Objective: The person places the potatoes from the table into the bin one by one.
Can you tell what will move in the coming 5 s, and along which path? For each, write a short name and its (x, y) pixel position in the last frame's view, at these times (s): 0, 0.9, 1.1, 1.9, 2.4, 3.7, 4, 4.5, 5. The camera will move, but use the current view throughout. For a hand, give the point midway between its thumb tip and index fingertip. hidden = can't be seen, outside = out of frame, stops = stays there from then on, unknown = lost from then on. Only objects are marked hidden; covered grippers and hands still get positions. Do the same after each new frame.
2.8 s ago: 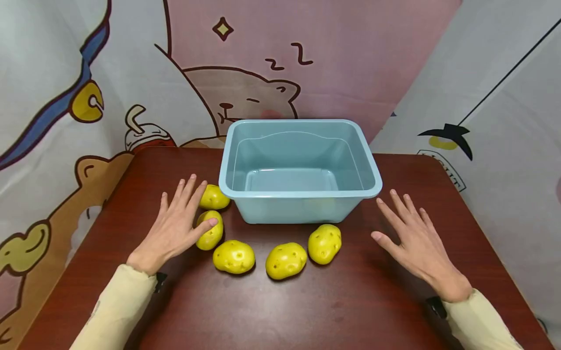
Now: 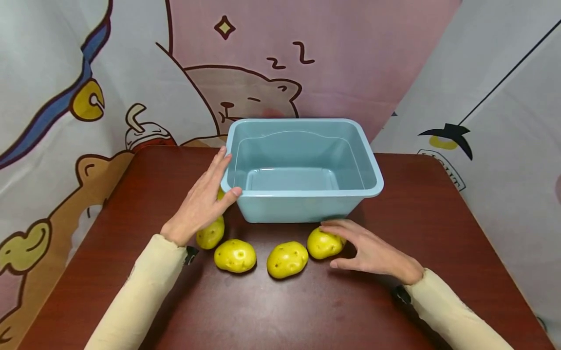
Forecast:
yellow potato: (325, 242) (329, 242) (332, 240) (344, 218) (344, 192) (329, 164) (328, 167) (308, 189) (308, 189)
right hand: (331, 247) (333, 246) (338, 244) (350, 223) (351, 197) (334, 163) (332, 165) (346, 171) (323, 228)

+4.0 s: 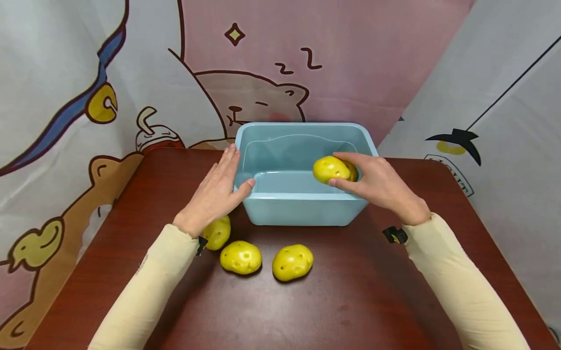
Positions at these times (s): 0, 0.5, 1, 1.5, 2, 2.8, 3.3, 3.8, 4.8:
yellow potato: (334, 170) (315, 191) stops
yellow potato: (293, 262) (293, 262) (293, 262) (293, 262) (290, 264) (311, 255) (333, 235) (350, 207) (341, 137)
right hand: (339, 168) (353, 174) (329, 231) (295, 268) (290, 269) (313, 260) (336, 241) (354, 209) (343, 138)

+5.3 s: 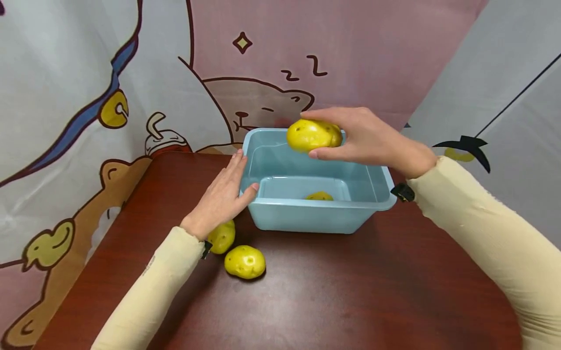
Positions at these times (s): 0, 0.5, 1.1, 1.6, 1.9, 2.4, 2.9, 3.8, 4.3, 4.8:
yellow potato: (314, 136) (295, 148) (293, 154) (304, 176) stops
right hand: (314, 136) (295, 152) (295, 158) (304, 146) (343, 136) (401, 167) (392, 181) stops

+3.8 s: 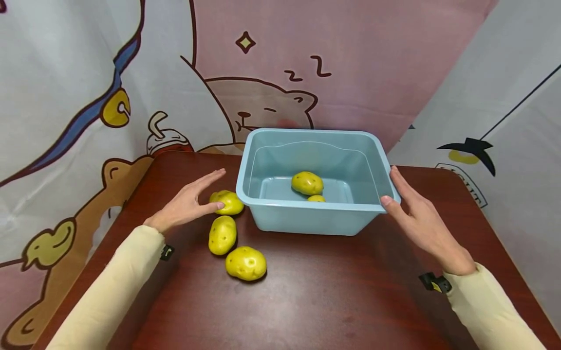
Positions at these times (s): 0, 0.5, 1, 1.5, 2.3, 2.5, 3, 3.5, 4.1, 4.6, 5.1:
yellow potato: (227, 202) (227, 202) (228, 202) (225, 198) (214, 193) (211, 192) (209, 190) (206, 181) (250, 167) (281, 170) (282, 176)
left hand: (231, 189) (234, 195) (239, 200) (237, 199) (225, 190) (222, 189) (219, 187) (217, 177) (262, 168) (292, 170) (296, 174)

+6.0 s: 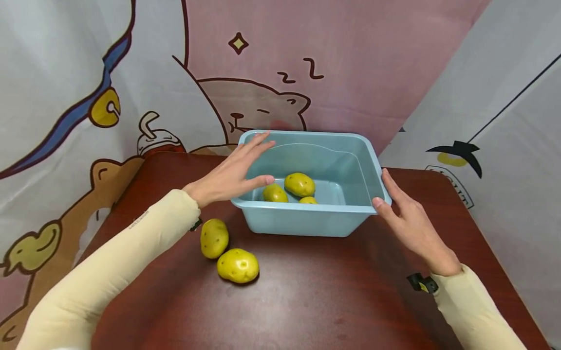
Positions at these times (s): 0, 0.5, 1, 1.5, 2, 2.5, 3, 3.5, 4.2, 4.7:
yellow potato: (238, 265) (238, 265) (238, 265) (238, 265) (238, 265) (238, 265) (239, 266) (240, 269) (252, 256) (259, 218)
left hand: (281, 160) (246, 179) (225, 201) (231, 232) (247, 256) (255, 270) (256, 274) (254, 271) (267, 260) (272, 226)

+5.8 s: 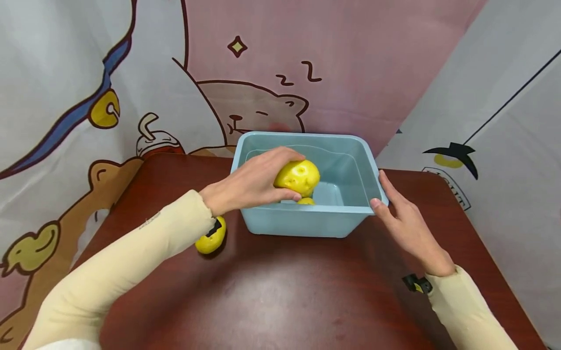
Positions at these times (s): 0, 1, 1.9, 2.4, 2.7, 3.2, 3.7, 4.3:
yellow potato: (297, 178) (300, 189) hidden hidden hidden hidden hidden hidden
left hand: (308, 180) (313, 189) (290, 193) (257, 201) (239, 206) (215, 217) (214, 221) (218, 225)

